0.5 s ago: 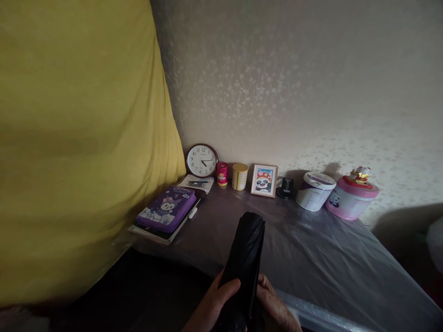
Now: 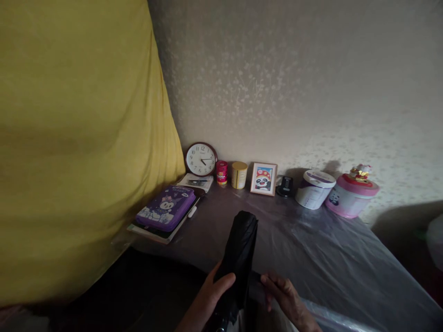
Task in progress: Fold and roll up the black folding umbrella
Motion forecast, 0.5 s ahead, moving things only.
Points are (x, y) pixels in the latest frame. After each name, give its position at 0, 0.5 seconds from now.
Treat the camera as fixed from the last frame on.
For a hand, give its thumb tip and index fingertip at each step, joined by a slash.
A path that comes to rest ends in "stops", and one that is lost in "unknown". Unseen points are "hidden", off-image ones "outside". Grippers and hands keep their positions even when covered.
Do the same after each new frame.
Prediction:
left hand: (234, 271)/(235, 262) (244, 277)/(240, 262)
right hand: (261, 274)/(266, 300) (249, 292)/(242, 279)

